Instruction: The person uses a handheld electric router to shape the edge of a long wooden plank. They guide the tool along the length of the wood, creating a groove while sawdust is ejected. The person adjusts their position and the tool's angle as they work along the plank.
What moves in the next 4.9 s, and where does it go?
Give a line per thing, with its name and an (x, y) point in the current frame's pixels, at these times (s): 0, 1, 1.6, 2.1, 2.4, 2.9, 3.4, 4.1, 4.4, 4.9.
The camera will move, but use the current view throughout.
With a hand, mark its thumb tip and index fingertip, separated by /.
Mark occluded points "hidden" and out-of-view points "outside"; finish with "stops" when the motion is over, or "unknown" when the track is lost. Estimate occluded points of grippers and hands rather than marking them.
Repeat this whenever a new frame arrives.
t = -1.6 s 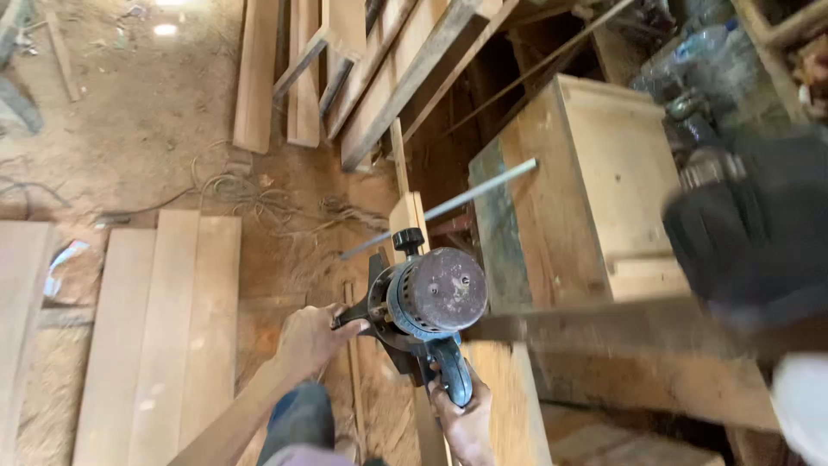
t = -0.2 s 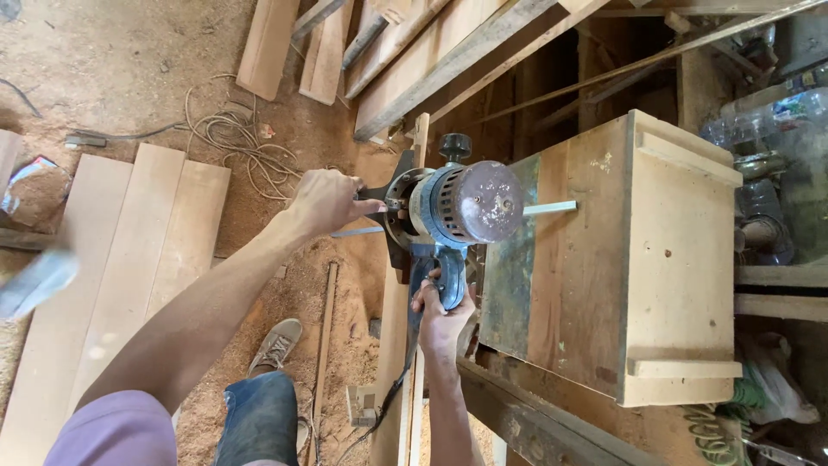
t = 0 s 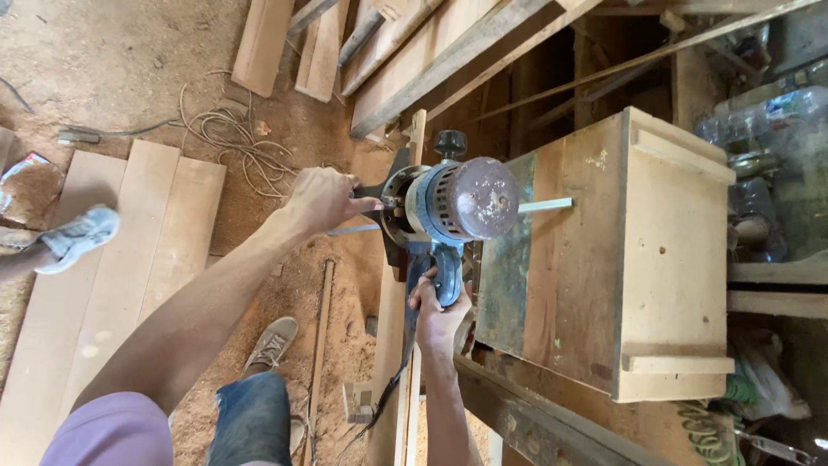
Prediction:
blue electric router: (446, 214) (444, 225) (445, 235) (443, 250) (442, 258) (443, 279) (443, 295) (447, 233) (450, 206) (449, 209)
left hand: (378, 207)/(356, 191) (375, 216)/(353, 202) (374, 225)/(355, 212) (376, 237)/(356, 217) (375, 247)/(344, 241) (374, 267)/(356, 245) (375, 282)/(346, 268) (376, 229)/(350, 221) (381, 204)/(353, 194) (379, 208)/(351, 196)
right hand: (423, 280)/(426, 277) (420, 292)/(424, 290) (419, 301)/(422, 301) (420, 319)/(420, 319) (420, 327)/(420, 325) (421, 348)/(422, 348) (420, 368)/(420, 368) (422, 302)/(426, 298) (425, 275)/(429, 271) (423, 280)/(427, 276)

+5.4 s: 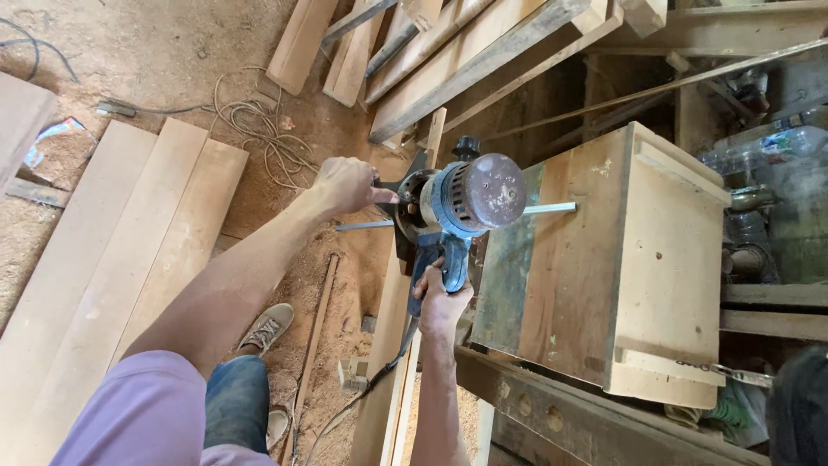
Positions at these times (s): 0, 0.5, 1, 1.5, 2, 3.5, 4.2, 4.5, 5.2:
blue electric router: (457, 207) (456, 226) (454, 247) (448, 265) (448, 270) (444, 293) (444, 302) (443, 305) (434, 313)
left hand: (394, 198)/(371, 189) (391, 220)/(369, 208) (393, 234)/(364, 225) (394, 254)/(357, 242) (392, 256)/(355, 249) (387, 278)/(353, 268) (376, 282)/(355, 273) (374, 288)/(352, 276) (351, 293)/(362, 295)
right hand: (428, 270)/(431, 267) (424, 290)/(429, 286) (422, 312)/(427, 309) (424, 331)/(429, 332) (423, 335)/(427, 336) (417, 359)/(420, 360) (411, 367)/(417, 366) (409, 373)/(415, 369) (404, 384)/(406, 384)

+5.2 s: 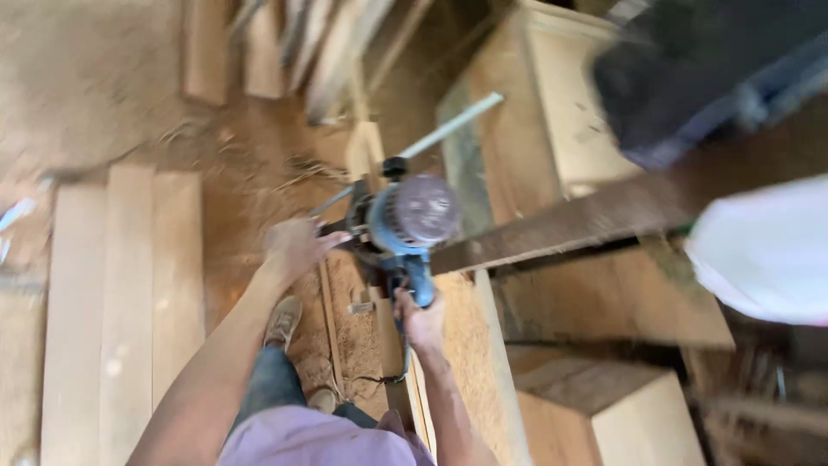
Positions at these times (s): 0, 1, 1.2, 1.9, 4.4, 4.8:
blue electric router: (402, 227) (364, 204) (367, 211) (390, 240) (425, 283) (429, 292)
left hand: (326, 239)/(338, 239) (265, 233)/(303, 213) (310, 230)/(300, 233) (335, 260)/(311, 265) (373, 310)/(343, 293) (377, 315)/(347, 301)
right hand: (397, 291)/(399, 290) (426, 290)/(428, 299) (378, 287)/(383, 285) (380, 315)/(385, 312) unknown

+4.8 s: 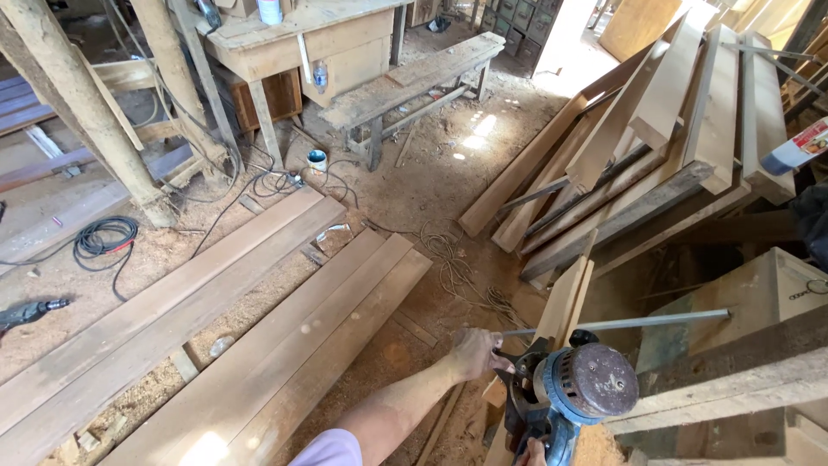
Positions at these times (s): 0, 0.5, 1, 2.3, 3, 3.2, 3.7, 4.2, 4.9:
blue electric router: (571, 391) (567, 401) (563, 416) (556, 457) outside outside outside outside outside
left hand: (515, 371)/(495, 351) (509, 384)/(490, 369) (500, 392)/(485, 377) (493, 422)/(479, 404) (489, 430)/(476, 413) (484, 423)/(475, 421) (493, 450)/(477, 427) (489, 458)/(475, 435) outside/(463, 444)

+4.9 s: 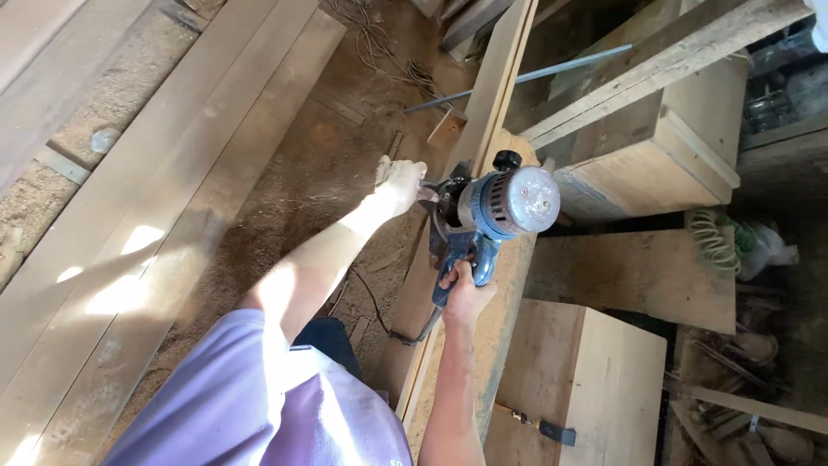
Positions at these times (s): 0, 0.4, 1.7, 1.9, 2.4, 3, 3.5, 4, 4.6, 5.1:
blue electric router: (494, 212) (494, 217) (479, 243) (478, 244) (471, 249) (484, 239) (482, 248) (476, 264) (472, 286) (466, 300)
left hand: (436, 198)/(419, 184) (435, 202)/(418, 188) (422, 224)/(408, 212) (416, 225)/(405, 216) (415, 231)/(398, 220) (424, 225)/(404, 211) (421, 233)/(403, 222) (417, 249)/(400, 237) (411, 267)/(393, 253) (404, 281)/(388, 266)
right hand: (456, 263)/(461, 264) (456, 268)/(460, 271) (448, 296)/(441, 314) (445, 298)/(438, 316) (440, 302)/(438, 312) (447, 296)/(449, 303) (445, 311)/(446, 314) (438, 324)/(441, 326) (435, 350)/(440, 348) (427, 365)/(433, 363)

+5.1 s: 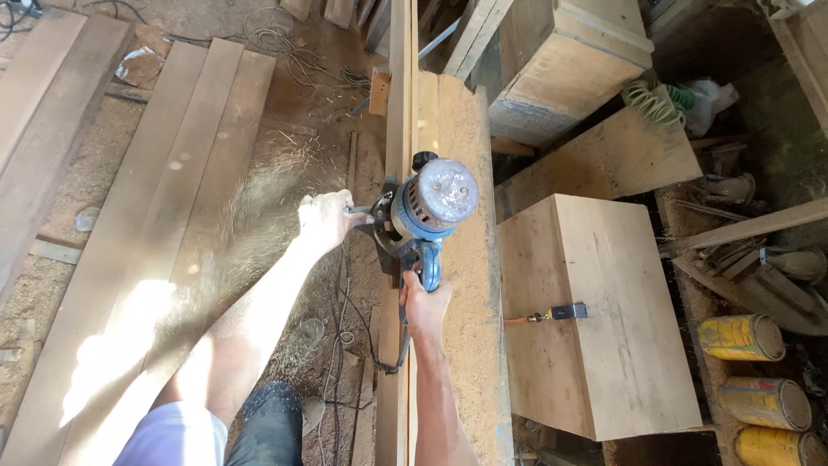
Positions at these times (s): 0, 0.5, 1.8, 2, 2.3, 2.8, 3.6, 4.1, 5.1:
blue electric router: (424, 211) (425, 227) (426, 248) (426, 248) (427, 252) (427, 271) (421, 307) (421, 314) (426, 328)
left hand: (367, 217)/(349, 210) (369, 230)/(350, 223) (357, 249)/(344, 243) (367, 254)/(347, 246) (369, 258)/(347, 251) (366, 275)/(345, 267) (363, 305)/(341, 297) (363, 316)/(341, 311) (364, 328)/(344, 318)
right hand: (407, 277)/(411, 272) (408, 290)/(412, 290) (407, 315)/(408, 320) (407, 314)/(410, 315) (407, 322)/(408, 324) (406, 341)/(409, 340) (402, 380)/(401, 391) (402, 391)/(405, 394) (405, 404)/(406, 420)

